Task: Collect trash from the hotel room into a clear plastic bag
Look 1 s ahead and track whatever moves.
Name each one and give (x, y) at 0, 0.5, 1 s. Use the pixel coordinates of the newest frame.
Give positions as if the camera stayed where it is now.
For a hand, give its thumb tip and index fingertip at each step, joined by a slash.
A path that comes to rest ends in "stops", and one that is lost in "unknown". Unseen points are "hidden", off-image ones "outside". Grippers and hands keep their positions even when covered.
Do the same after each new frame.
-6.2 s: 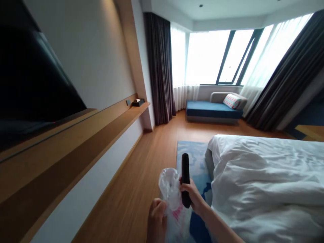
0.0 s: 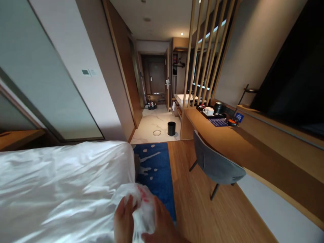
clear plastic bag: (136, 211) (152, 126) hidden
left hand: (137, 196)/(137, 198) (147, 126)/(147, 128) unknown
right hand: outside/(151, 198) (159, 114)/(158, 112) unknown

